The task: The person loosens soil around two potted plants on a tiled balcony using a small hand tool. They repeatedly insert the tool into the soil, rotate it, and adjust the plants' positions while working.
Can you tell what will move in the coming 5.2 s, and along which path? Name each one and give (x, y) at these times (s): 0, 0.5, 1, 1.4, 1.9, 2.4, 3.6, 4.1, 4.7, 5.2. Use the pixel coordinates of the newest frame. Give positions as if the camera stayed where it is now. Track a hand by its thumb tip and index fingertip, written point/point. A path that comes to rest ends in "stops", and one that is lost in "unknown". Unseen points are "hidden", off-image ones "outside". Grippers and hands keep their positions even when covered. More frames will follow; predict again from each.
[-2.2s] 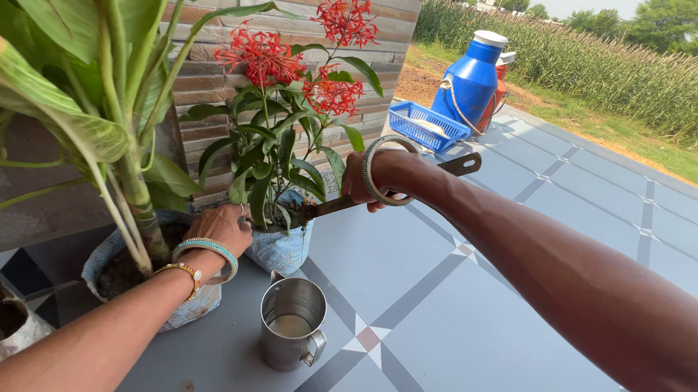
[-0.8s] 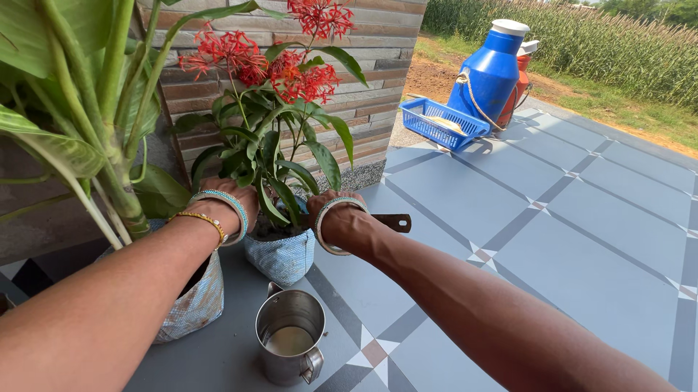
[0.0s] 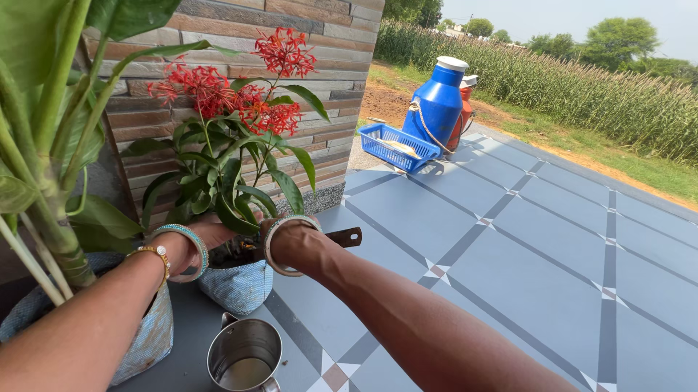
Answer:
flat metal hand tool with a hole in its handle: (303, 244) (306, 235) (309, 222) (305, 216) (303, 215) (312, 219) (309, 228) (292, 242) (293, 257) (298, 245)
left hand: (257, 220)/(249, 215) (200, 158)/(248, 217) (200, 155)/(246, 208) (202, 158)/(249, 219) (201, 160)/(249, 217) (196, 161)/(247, 217) (197, 163)/(246, 216) (200, 156)/(227, 179) (201, 158)/(226, 184) (207, 156)/(245, 214)
right hand: (272, 247)/(274, 240) (283, 245)/(280, 230) (277, 237)/(278, 223) (267, 232)/(272, 219) (267, 222)/(274, 208) (267, 230)/(283, 215) (266, 250)/(285, 233) (262, 257)/(263, 252) (267, 266)/(232, 259) (267, 256)/(239, 250)

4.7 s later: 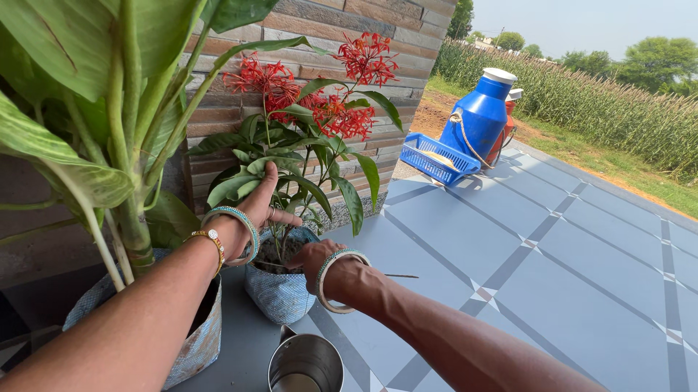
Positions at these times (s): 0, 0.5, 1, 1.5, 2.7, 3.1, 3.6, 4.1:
flat metal hand tool with a hole in its handle: (349, 272) (352, 259) (373, 239) (370, 244) (367, 239) (367, 241) (370, 233) (373, 234)
left hand: (270, 163)/(282, 190) (274, 161)/(299, 222) (272, 164)/(269, 180) (274, 167)/(271, 180) (293, 191)/(278, 200) (292, 193)/(283, 204) (284, 182)/(282, 201) (285, 178)/(277, 201)
right hand: (323, 279)/(286, 268) (322, 269)/(292, 259) (345, 248)/(346, 250) (340, 250)/(339, 248) (319, 241)/(329, 241) (330, 237)/(335, 234) (334, 231)/(338, 229) (334, 241)/(338, 238)

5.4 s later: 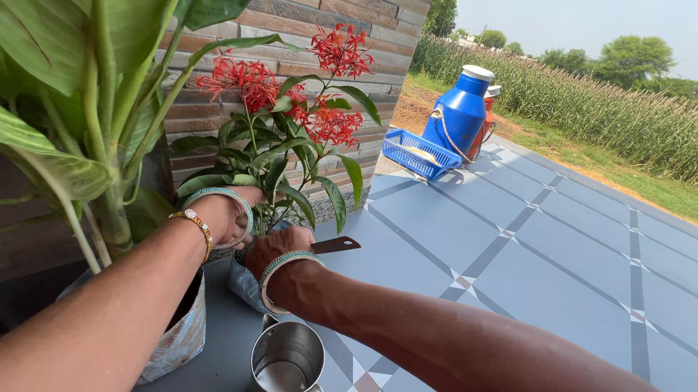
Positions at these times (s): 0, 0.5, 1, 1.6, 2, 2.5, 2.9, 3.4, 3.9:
flat metal hand tool with a hole in its handle: (300, 250) (250, 249) (226, 267) (187, 295) (177, 307) (181, 274) (184, 273) (207, 243) (216, 233)
left hand: (273, 196)/(256, 213) (241, 231)/(237, 264) (260, 245)/(256, 253) (213, 280)/(218, 289) (190, 309)/(191, 312) (153, 287)/(153, 299) (169, 284)/(159, 302) (219, 244)/(218, 231) (194, 226)/(194, 216)
right hand: (283, 285)/(275, 270) (279, 277)/(279, 267) (234, 305)/(229, 281) (230, 283)/(251, 267) (231, 261)/(212, 249) (226, 218)/(217, 185) (274, 227)/(238, 210) (262, 237)/(247, 224) (260, 237)/(229, 221)

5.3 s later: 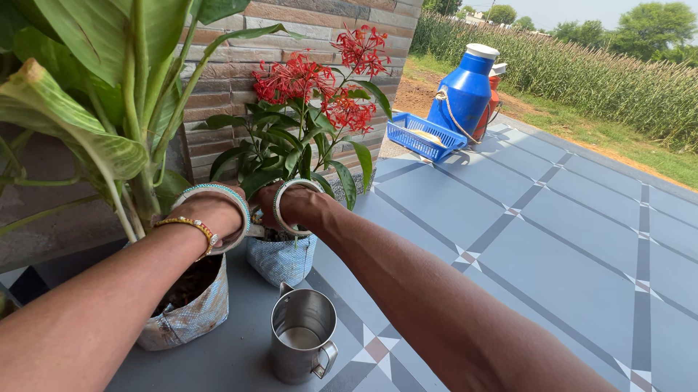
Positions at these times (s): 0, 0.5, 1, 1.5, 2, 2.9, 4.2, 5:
flat metal hand tool with a hole in its handle: (238, 229) (231, 233) (242, 211) (236, 217) (236, 222) (220, 223) (118, 335) (230, 303)
left hand: (225, 225)/(222, 229) (210, 235)/(206, 232) (234, 201)/(230, 195) (229, 203)/(230, 194) (232, 209)/(236, 197) (218, 228)/(203, 229) (128, 315)/(145, 319) (204, 309)/(201, 316)
right hand: (266, 224)/(244, 209) (274, 224)/(244, 208) (296, 223)/(266, 213) (297, 229)/(267, 218) (306, 226)/(267, 215) (307, 222)/(271, 214) (187, 276)/(195, 289) (215, 293)/(221, 302)

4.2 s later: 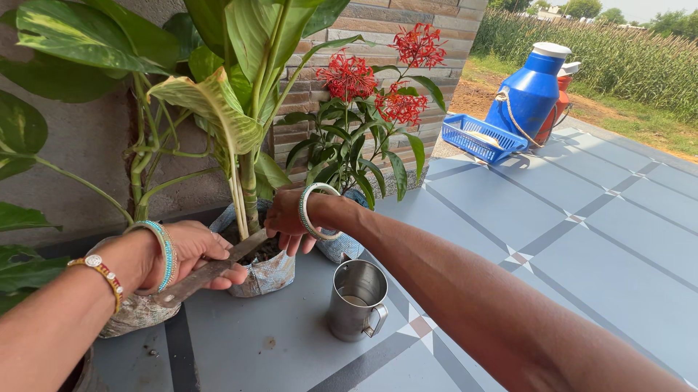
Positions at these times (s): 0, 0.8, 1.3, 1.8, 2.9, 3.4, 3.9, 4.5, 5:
flat metal hand tool with a hole in its handle: (216, 267) (294, 258) (328, 210) (333, 206) (338, 202) (325, 214) (325, 211) (321, 218) (309, 210)
left hand: (224, 252)/(233, 259) (278, 255)/(273, 264) (258, 203)/(238, 204) (257, 197)/(241, 203) (260, 200)/(236, 206) (260, 201)/(238, 207) (259, 199)/(238, 205) (262, 200)/(240, 209) (236, 229)/(224, 238)
right hand: (268, 227)/(271, 240) (284, 248)/(287, 257) (298, 219)/(307, 207) (291, 226)/(304, 197) (305, 210)/(311, 198) (306, 230)/(304, 219) (306, 226)/(304, 217) (286, 231)/(288, 221) (286, 233)/(280, 221)

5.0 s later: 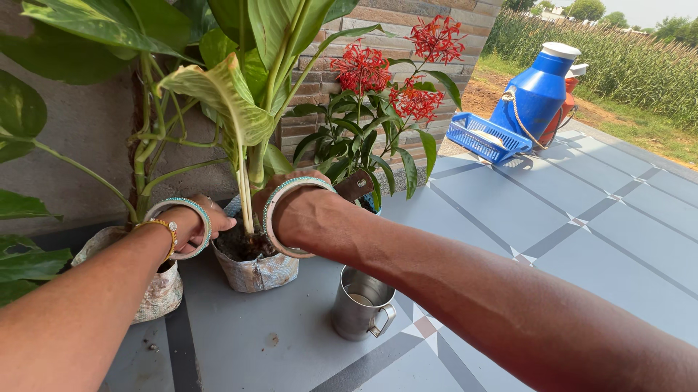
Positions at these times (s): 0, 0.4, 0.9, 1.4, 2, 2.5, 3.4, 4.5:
flat metal hand tool with a hole in its handle: (316, 207) (303, 209) (293, 221) (307, 222) (307, 235) (319, 239) (325, 245) (332, 238)
left hand: (236, 222)/(224, 231) (189, 224)/(195, 230) (199, 231)/(200, 239) (204, 237)/(212, 236) (205, 237)/(210, 240) (217, 243)/(216, 244) (226, 255)/(224, 258) (238, 245)/(243, 250)
right hand: (292, 231)/(285, 217) (272, 235)/(271, 217) (264, 243)/(253, 224) (293, 235)/(288, 220) (290, 252)/(284, 233) (302, 250)/(298, 241) (308, 270)/(300, 252) (329, 236)/(333, 246)

